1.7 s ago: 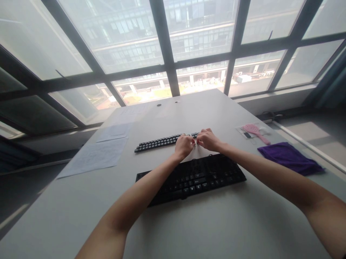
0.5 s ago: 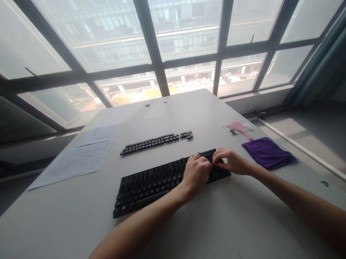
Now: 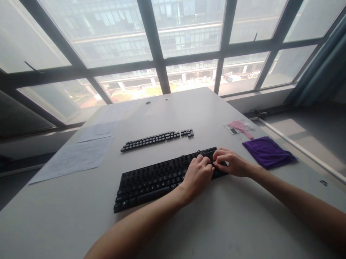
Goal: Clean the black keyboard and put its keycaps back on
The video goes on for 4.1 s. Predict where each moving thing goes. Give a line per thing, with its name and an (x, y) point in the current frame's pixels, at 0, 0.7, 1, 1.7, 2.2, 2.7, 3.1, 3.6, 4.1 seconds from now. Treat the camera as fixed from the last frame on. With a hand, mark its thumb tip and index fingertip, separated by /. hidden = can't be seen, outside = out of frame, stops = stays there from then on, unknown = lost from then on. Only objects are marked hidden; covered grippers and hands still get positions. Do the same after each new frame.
black keycap: hidden hidden (189, 136) (191, 136) (218, 159) (219, 162) hidden hidden hidden
long black keycap: (192, 135) (192, 135) (192, 134) (197, 136) (221, 142) (222, 150) (223, 150) (222, 154) (221, 157)
left hand: (214, 168)/(211, 171) (188, 138)/(189, 136) (190, 137)/(191, 137) (191, 138)/(193, 138) (218, 160)/(220, 159) (219, 161)/(221, 166) stops
right hand: (216, 165)/(218, 169) (199, 137)/(196, 134) (194, 136)/(191, 135) (198, 137)/(197, 136) (221, 145)/(222, 143) (223, 152)/(222, 149) (224, 153)/(223, 150) (224, 158)/(222, 155) (223, 160)/(220, 158)

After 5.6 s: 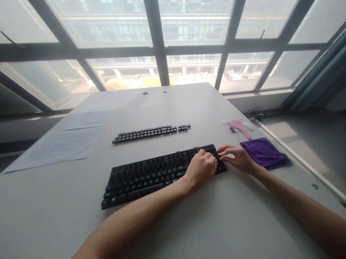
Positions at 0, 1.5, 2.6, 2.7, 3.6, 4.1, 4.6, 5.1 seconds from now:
wide black keycap: (115, 142) hidden (105, 148) (103, 149) (98, 190) stops
black keycap: hidden hidden (117, 146) (117, 147) (119, 177) (116, 183) (117, 184) (115, 186)
left hand: (217, 162)/(214, 166) (128, 139)/(131, 136) (112, 148)/(113, 148) (109, 150)/(110, 149) (107, 186)/(111, 186) (103, 191)/(112, 191) (103, 190)/(111, 189) (102, 186)/(109, 186)
right hand: (221, 159)/(219, 157) (194, 144)/(188, 142) (117, 146)/(120, 148) (117, 147)/(119, 150) (120, 178)/(121, 179) (119, 183)/(117, 185) (118, 184)/(119, 189) (116, 186)/(120, 189)

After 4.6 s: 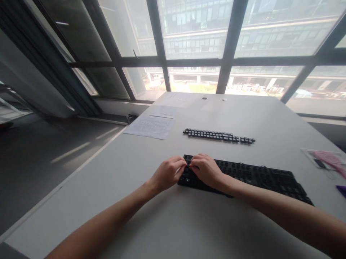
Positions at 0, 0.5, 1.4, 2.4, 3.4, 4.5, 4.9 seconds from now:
black keycap: hidden hidden (190, 136) (196, 165) (197, 167) hidden hidden
black keycap: hidden hidden (192, 136) (202, 164) (199, 168) hidden hidden
left hand: (184, 166)/(188, 168) (185, 163)/(188, 165) (190, 136)/(191, 136) (196, 166)/(198, 166) (193, 171)/(199, 170) (196, 137)/(197, 136) (196, 138)/(197, 139)
right hand: (191, 167)/(191, 171) (192, 167)/(192, 171) (194, 137)/(193, 138) (203, 164)/(203, 166) (200, 168)/(200, 172) (201, 137)/(200, 138) (197, 138)/(197, 141)

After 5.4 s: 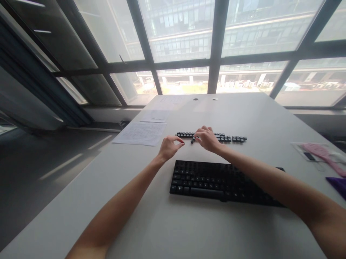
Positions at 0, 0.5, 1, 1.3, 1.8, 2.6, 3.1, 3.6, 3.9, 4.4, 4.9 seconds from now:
black keycap: (184, 143) (185, 147) (197, 171) (198, 172) (199, 174) (198, 175) hidden hidden hidden hidden hidden
black keycap: (192, 142) (191, 143) (191, 148) (203, 165) (202, 173) (201, 176) hidden hidden hidden hidden hidden
black keycap: hidden hidden hidden hidden hidden hidden hidden (194, 139) (193, 141) (206, 167) (207, 171)
black keycap: hidden hidden hidden hidden hidden hidden hidden (197, 139) (195, 143) (214, 165) (212, 171)
left hand: (184, 144)/(184, 143) (184, 147)/(184, 146) (195, 170)/(197, 169) (197, 172)/(200, 175) (198, 177)/(201, 180) (197, 176)/(200, 178) (192, 140)/(193, 137) (193, 140)/(195, 140) (192, 142)/(194, 142) (205, 166)/(206, 166) (206, 172)/(209, 173)
right hand: (195, 138)/(194, 140) (192, 142)/(193, 144) (193, 148)/(191, 149) (206, 166)/(202, 166) (203, 174)/(201, 178) (202, 177)/(202, 182) (204, 142)/(202, 142) (198, 141)/(197, 143) (196, 144)/(196, 146) (216, 165)/(215, 165) (215, 173)/(213, 174)

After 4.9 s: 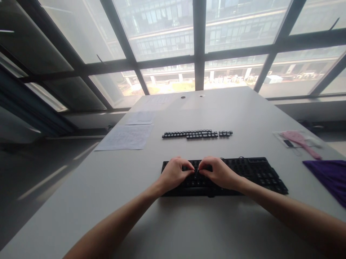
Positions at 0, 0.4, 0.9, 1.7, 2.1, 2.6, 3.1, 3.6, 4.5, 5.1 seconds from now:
black keycap: hidden hidden hidden hidden hidden (188, 139) (193, 147) (204, 171) (206, 172) hidden
black keycap: hidden hidden hidden hidden hidden (190, 138) (194, 139) (210, 170) (208, 172) hidden
left hand: (193, 172)/(196, 172) (194, 171)/(197, 174) (196, 174)/(196, 178) (195, 173)/(195, 177) (185, 139)/(188, 138) (187, 139)/(190, 140) (193, 149)/(194, 149) (203, 172)/(206, 172) (205, 173)/(206, 178) (202, 164)/(204, 164)
right hand: (202, 171)/(200, 173) (202, 171)/(200, 174) (200, 173)/(200, 178) (201, 174)/(201, 178) (197, 140)/(195, 141) (191, 140)/(191, 141) (196, 141)/(195, 142) (212, 170)/(210, 171) (209, 174)/(209, 179) (211, 168)/(209, 171)

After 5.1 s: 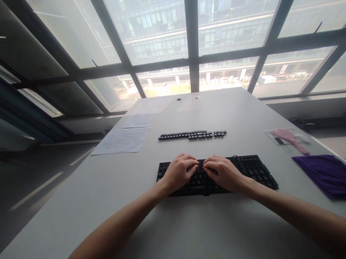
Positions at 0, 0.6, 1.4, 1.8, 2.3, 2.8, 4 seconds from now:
black keycap: hidden (190, 138) (208, 166) (209, 170) (208, 168) (209, 169) (210, 170)
black keycap: hidden (193, 138) (213, 161) (214, 169) stops
left hand: (196, 164)/(198, 164) (190, 139)/(191, 140) (207, 167)/(208, 165) (209, 171)/(210, 173) (207, 169)/(210, 170) (208, 170)/(211, 172) (210, 171)/(209, 178)
right hand: (205, 168)/(203, 170) (194, 139)/(193, 140) (214, 161)/(214, 162) (216, 170)/(215, 171) (215, 169)/(214, 171) (215, 169)/(214, 170) (215, 173)/(214, 178)

